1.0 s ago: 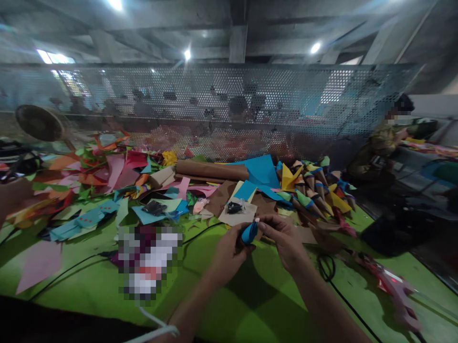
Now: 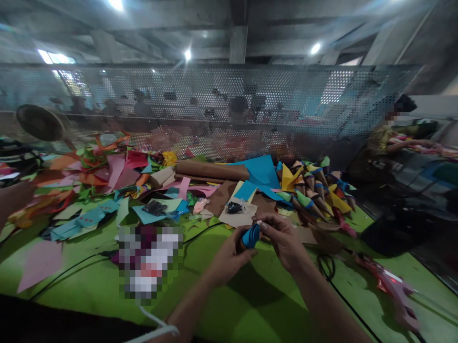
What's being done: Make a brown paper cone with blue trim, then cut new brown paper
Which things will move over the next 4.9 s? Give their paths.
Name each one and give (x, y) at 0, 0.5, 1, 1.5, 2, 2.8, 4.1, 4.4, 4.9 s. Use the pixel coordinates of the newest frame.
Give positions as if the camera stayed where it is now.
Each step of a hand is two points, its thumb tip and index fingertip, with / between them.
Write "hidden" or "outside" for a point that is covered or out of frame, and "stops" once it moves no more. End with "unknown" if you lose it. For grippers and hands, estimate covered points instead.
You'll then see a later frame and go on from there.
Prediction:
brown paper cone with blue trim: (248, 238) (248, 236) (249, 236) (249, 237) (247, 236) (250, 239) (208, 219) stops
crumpled pale pink tissue paper: (200, 205) (200, 205) (200, 205) (200, 205) (200, 205) (200, 205) hidden hidden (221, 198)
left hand: (257, 251)/(255, 230) (256, 248)/(254, 227) (250, 248)/(250, 225) (249, 248)/(250, 225) (255, 249)/(252, 225) (258, 253)/(256, 231) (210, 205)/(208, 205) (202, 207)/(199, 205) (221, 201)/(221, 198)
right hand: (260, 224)/(258, 220) (262, 220)/(259, 217) (262, 220)/(259, 221) (261, 221)/(259, 221) (261, 220)/(256, 217) (260, 221)/(256, 219) (270, 213)/(265, 209) (267, 215)/(262, 210) (254, 212)/(251, 207)

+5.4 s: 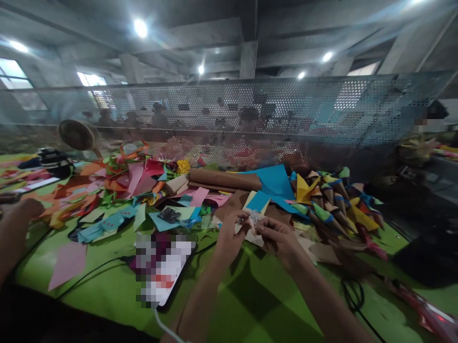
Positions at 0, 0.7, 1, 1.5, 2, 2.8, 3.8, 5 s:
crumpled pale pink tissue paper: (252, 220) (255, 226) (256, 225) (252, 226) (254, 229) (255, 230) (254, 232) (258, 230)
left hand: (246, 224)/(248, 220) (260, 230)/(256, 226) (258, 228)/(257, 229) (251, 223)/(252, 229) (252, 226)/(254, 233) (253, 226)/(254, 234) (255, 227)/(250, 231) (254, 234)/(260, 228)
right hand: (257, 225)/(259, 231) (262, 222)/(264, 228) (262, 223)/(265, 228) (261, 224)/(262, 221) (256, 228)/(255, 226) (255, 229)/(257, 230) (257, 231)/(257, 232) (262, 228)/(265, 230)

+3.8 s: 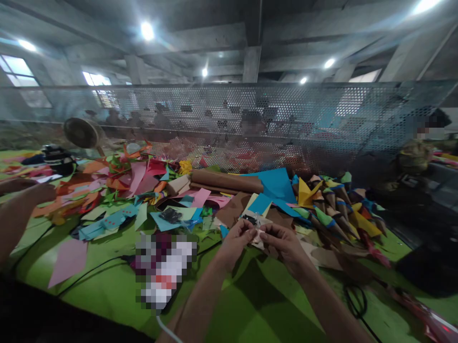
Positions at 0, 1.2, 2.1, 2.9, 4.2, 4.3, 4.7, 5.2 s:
crumpled pale pink tissue paper: (258, 234) (260, 232) (258, 234) (260, 233) (224, 211) (229, 213) (251, 224) (254, 229)
left hand: (258, 229)/(252, 233) (256, 237)/(263, 230) (256, 229)/(257, 232) (257, 231)/(258, 233) (223, 211)/(225, 210) (227, 211)/(229, 212) (248, 223)/(246, 223) (255, 228)/(256, 231)
right hand: (260, 234)/(259, 234) (265, 230)/(267, 232) (262, 230)/(264, 232) (264, 237)/(264, 234) (273, 222)/(270, 224) (270, 227)/(271, 225) (258, 229)/(260, 232) (257, 233)/(255, 237)

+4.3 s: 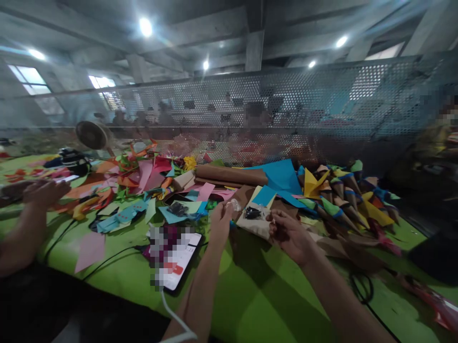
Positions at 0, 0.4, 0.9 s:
crumpled pale pink tissue paper: (232, 205) (253, 215) (257, 220)
left hand: (230, 204)/(232, 204) (251, 215)/(249, 214) (258, 218)/(259, 221)
right hand: (272, 217)/(274, 215) (260, 219)/(263, 222) (260, 223)/(258, 227)

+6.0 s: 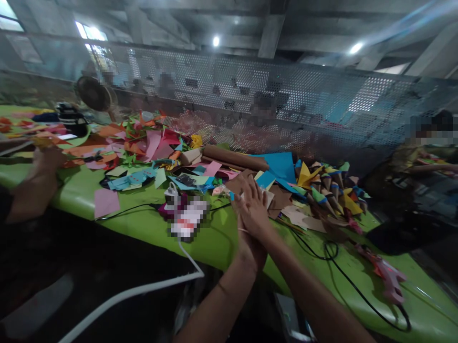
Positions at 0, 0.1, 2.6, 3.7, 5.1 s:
thin twisted pale pink paper strip: (243, 230) (253, 233) (253, 230) hidden (275, 198)
left hand: (246, 207)/(255, 196) (241, 209)/(258, 199) (243, 205)/(261, 195) (244, 204)/(251, 189) (238, 201)/(232, 200)
right hand: (235, 197)/(240, 179) (244, 185)/(245, 171) (246, 186)/(248, 167) (242, 207)/(242, 190) (277, 197)/(274, 198)

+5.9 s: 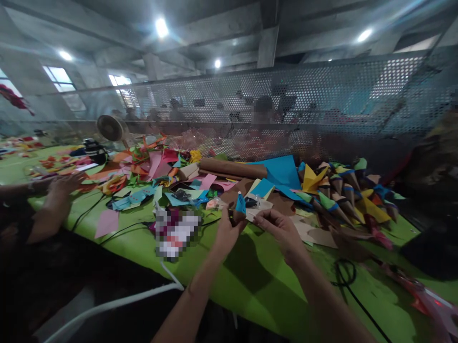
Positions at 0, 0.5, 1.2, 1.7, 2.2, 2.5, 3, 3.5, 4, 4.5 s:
brown paper cone with blue trim: (240, 210) (242, 215) (245, 215) (245, 216) (244, 216) (248, 217) (243, 216) stops
thin twisted pale pink paper strip: (255, 218) (246, 222) (245, 221) stops
left hand: (247, 220)/(236, 206) (250, 228)/(242, 220) (243, 218)/(244, 221) (242, 216)/(244, 219) (241, 217)/(242, 226) (245, 219)/(246, 218) (238, 215)/(239, 225) (238, 215)/(241, 228) stops
right hand: (256, 217)/(256, 220) (250, 223)/(250, 226) stops

